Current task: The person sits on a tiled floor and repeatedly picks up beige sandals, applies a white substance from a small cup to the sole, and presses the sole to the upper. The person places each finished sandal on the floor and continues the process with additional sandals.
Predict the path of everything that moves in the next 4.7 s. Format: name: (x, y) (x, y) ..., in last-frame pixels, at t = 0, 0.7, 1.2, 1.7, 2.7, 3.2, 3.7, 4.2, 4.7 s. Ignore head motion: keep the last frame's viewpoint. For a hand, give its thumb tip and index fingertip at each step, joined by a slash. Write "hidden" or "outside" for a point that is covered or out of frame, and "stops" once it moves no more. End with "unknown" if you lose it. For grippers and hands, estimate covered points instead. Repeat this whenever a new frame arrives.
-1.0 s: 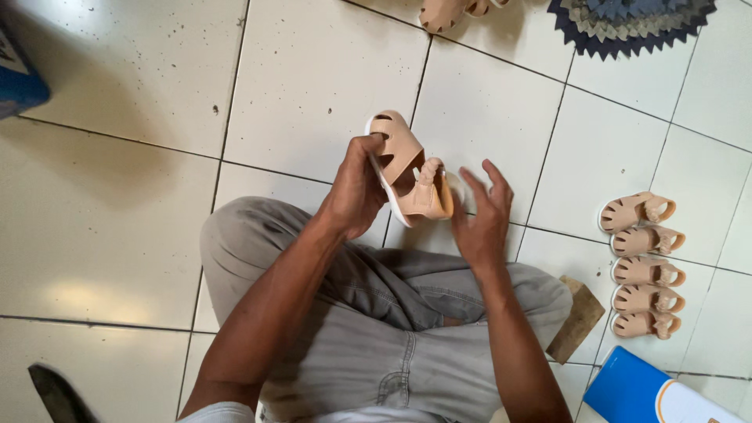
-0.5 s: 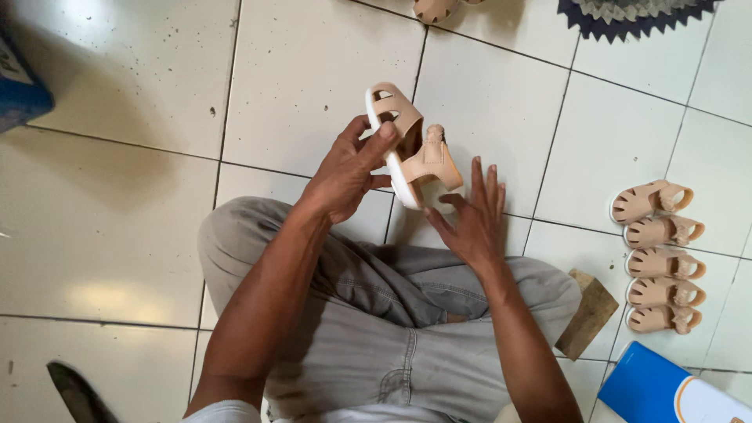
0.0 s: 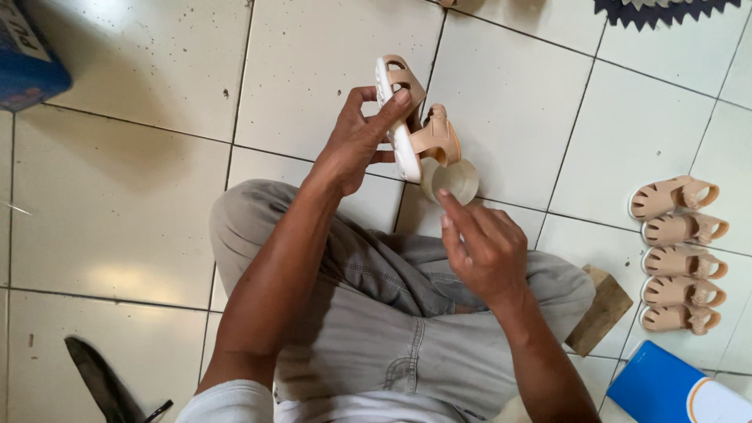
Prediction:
beige sandal with white sole: (412, 120) (412, 126) (412, 127) (408, 123) (409, 123) (414, 126) (416, 126) (425, 171) (431, 195)
left hand: (404, 99)/(384, 95) (413, 108)/(388, 97) (416, 111)/(389, 101) (409, 104)/(395, 108) (419, 113)/(395, 107) (423, 117)/(399, 109) (422, 118)/(397, 105) (422, 121)/(432, 123) (453, 175)/(431, 139)
right hand: (449, 218)/(445, 193) (435, 194)/(436, 165) (438, 185)/(437, 171) (436, 204)/(455, 178) (453, 200)/(441, 164) (442, 185)/(442, 167) (454, 197)/(448, 176) (473, 171)/(520, 113) (493, 200)/(506, 153)

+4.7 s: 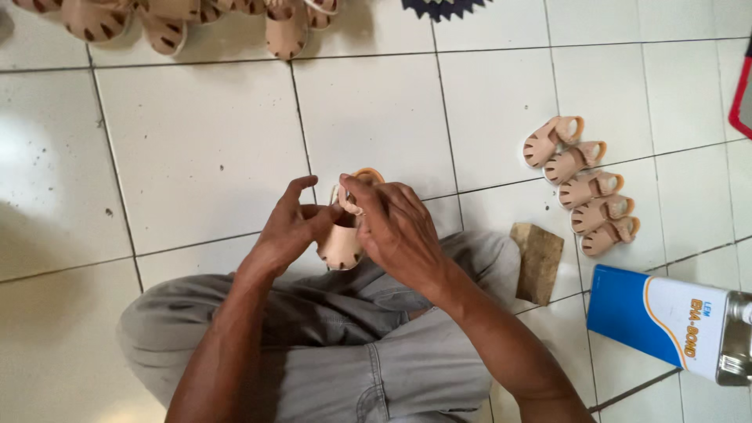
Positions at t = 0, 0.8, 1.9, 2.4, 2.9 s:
beige sandal with white sole: (348, 223) (500, 109) stops
beige sandal with white sole: (589, 188) (589, 188) (589, 188) (616, 144) (629, 142)
beige sandal with white sole: (573, 161) (573, 161) (573, 161) (573, 161) (595, 128)
left hand: (335, 207)/(311, 180) (307, 173)/(278, 159) (277, 138)/(270, 135) (260, 136)/(258, 137) (257, 130)/(259, 131)
right hand: (372, 216)/(350, 178) (520, 242)/(575, 218) (581, 184)/(651, 168) (558, 165)/(619, 147) (529, 155)/(573, 120)

